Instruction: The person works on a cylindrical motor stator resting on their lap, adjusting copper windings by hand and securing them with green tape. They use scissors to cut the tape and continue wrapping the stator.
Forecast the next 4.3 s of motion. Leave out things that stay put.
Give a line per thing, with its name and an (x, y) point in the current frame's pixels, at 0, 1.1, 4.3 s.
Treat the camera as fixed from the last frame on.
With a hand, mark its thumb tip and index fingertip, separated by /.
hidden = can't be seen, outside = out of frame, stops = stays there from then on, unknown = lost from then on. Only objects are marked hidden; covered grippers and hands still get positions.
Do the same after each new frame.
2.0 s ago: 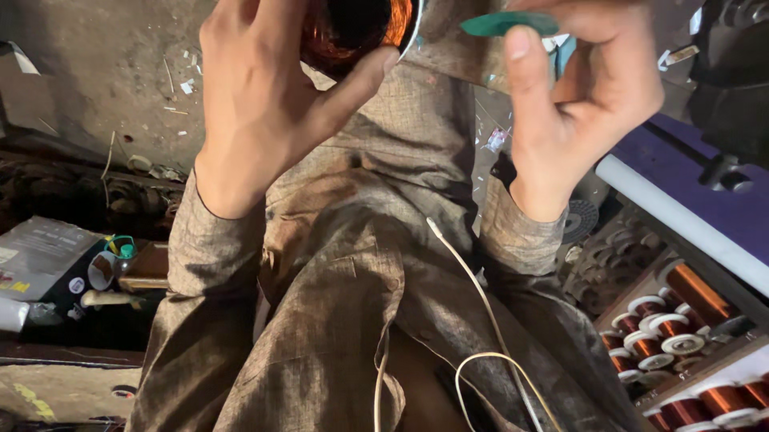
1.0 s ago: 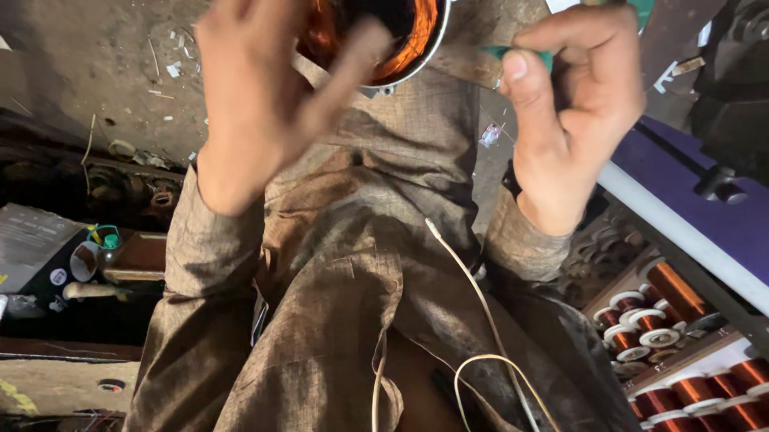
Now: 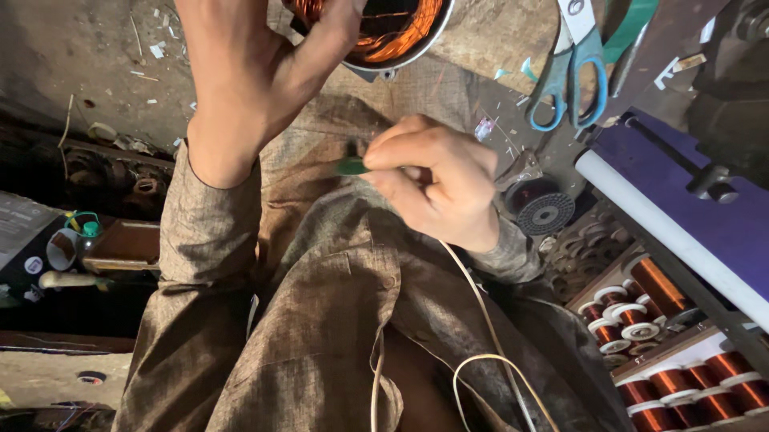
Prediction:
motor stator with copper windings: (377, 17) (352, 1) hidden
short piece of green tape: (353, 167) (585, 17) (482, 7)
left hand: (333, 4)/outside (342, 42)/outside unknown
right hand: (366, 161)/(378, 151) outside outside

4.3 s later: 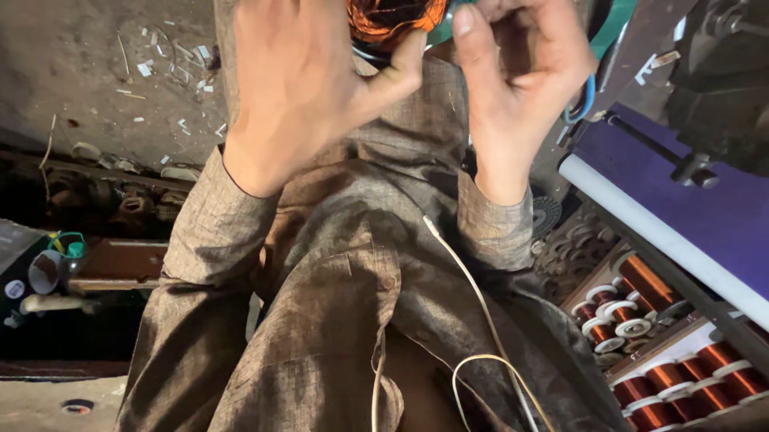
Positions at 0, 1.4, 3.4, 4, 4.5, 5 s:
motor stator with copper windings: hidden (367, 23) (396, 33) (375, 37) (387, 7) (404, 5)
short piece of green tape: (447, 22) (433, 35) hidden hidden hidden hidden
right hand: (463, 15)/(488, 8) outside (450, 6)/(450, 10) (431, 14)/(461, 13) (453, 38)/outside (475, 43)/outside

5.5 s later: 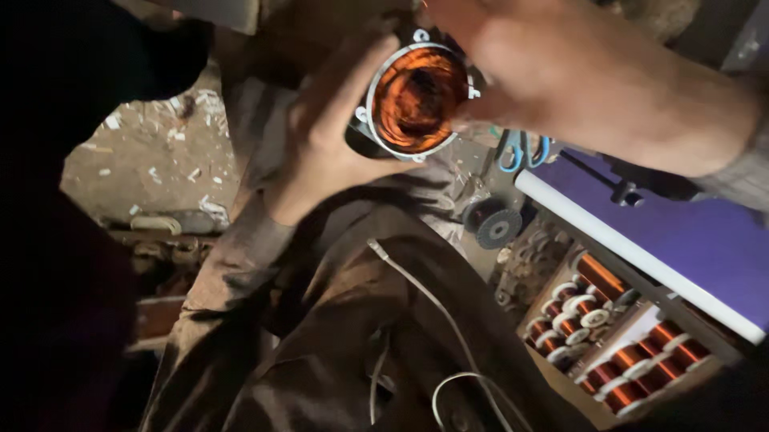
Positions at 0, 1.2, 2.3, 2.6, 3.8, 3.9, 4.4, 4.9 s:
motor stator with copper windings: (418, 100) (400, 94) (400, 94) (400, 94) (391, 96) (390, 98) (413, 89) (420, 92)
left hand: (428, 152)/(388, 41) (398, 151)/(408, 136) (397, 93)/(399, 68) (361, 110)/(357, 104) (381, 107)/(351, 78) (400, 103)/(358, 80) (395, 123)/(388, 125) (386, 90)/(372, 88)
right hand: (448, 114)/(417, 13) (516, 86)/(514, 92) (601, 58)/(614, 60) (598, 53)/(624, 52) (419, 92)/(441, 71) (426, 82)/(446, 65) (448, 65)/(470, 55) (521, 67)/(542, 58)

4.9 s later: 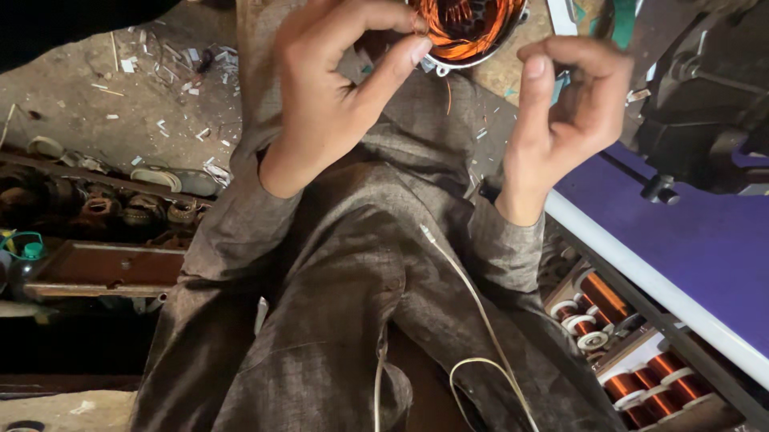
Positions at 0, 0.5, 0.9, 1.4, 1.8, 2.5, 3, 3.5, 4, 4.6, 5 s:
motor stator with copper windings: (466, 22) outside stops
left hand: (422, 36)/(412, 26) (432, 110)/(424, 89) (418, 107)/(434, 95) (451, 144)/(453, 133) (445, 155)/(449, 147) (448, 148)/(453, 149) (455, 151)/(451, 140) (454, 155)/(451, 140) (461, 152)/(455, 141) (468, 184)/(463, 167) (415, 132)/(411, 122)
right hand: (538, 52)/(556, 50) (502, 91)/(525, 86) (530, 93)/(552, 83) (546, 9)/outside (540, 73)/(547, 72) (630, 264)/(542, 198) (560, 61)/(548, 75) (525, 35)/(526, 43) (459, 66)/(475, 71) (464, 77)/(482, 29) outside

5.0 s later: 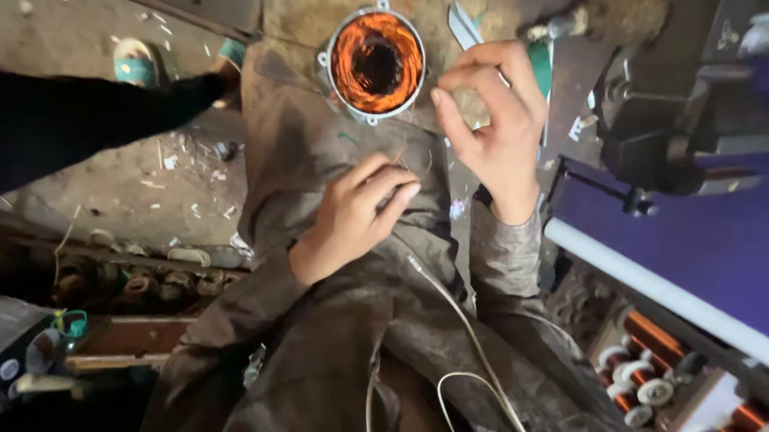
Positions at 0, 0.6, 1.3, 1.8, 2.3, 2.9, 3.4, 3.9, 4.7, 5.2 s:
left hand: (414, 187)/(410, 180) (430, 189)/(428, 181) (434, 206)/(432, 193) (406, 204)/(401, 181) (413, 165)/(416, 151) (386, 163)/(401, 156) (416, 144)/(424, 92) (448, 157)/(461, 135) (452, 148)/(454, 136) (413, 127)/(408, 109)
right hand: (442, 91)/(455, 83) (414, 89)/(425, 68) (459, 103)/(480, 102) (442, 134)/(443, 137) (436, 128)/(438, 129) (483, 69)/(489, 68) (440, 175)/(444, 172) (445, 111)/(450, 117) (469, 109)/(447, 121) (459, 107)/(459, 106)

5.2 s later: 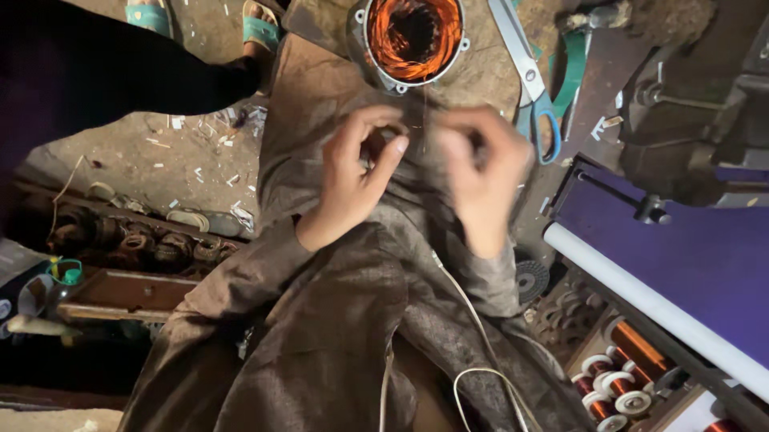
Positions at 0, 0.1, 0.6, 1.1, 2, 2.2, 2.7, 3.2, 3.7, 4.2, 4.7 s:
left hand: (400, 139)/(396, 119) (400, 135)/(397, 118) (436, 204)/(438, 191) (437, 190)/(432, 180) (403, 190)/(396, 177) (412, 204)/(409, 189) (408, 141)/(417, 104) (366, 106)/(418, 94) (374, 120)/(398, 113) (399, 146)/(401, 101) (404, 137)/(417, 103)
right hand: (446, 124)/(447, 122) (424, 118)/(430, 117) (448, 139)/(432, 132) (441, 95)/(420, 112) (430, 110)/(404, 114) (437, 105)/(415, 118) (436, 105)/(438, 99) (428, 92)/(434, 88) (426, 83)/(428, 71) (416, 128)/(420, 116) (421, 112)/(430, 107)

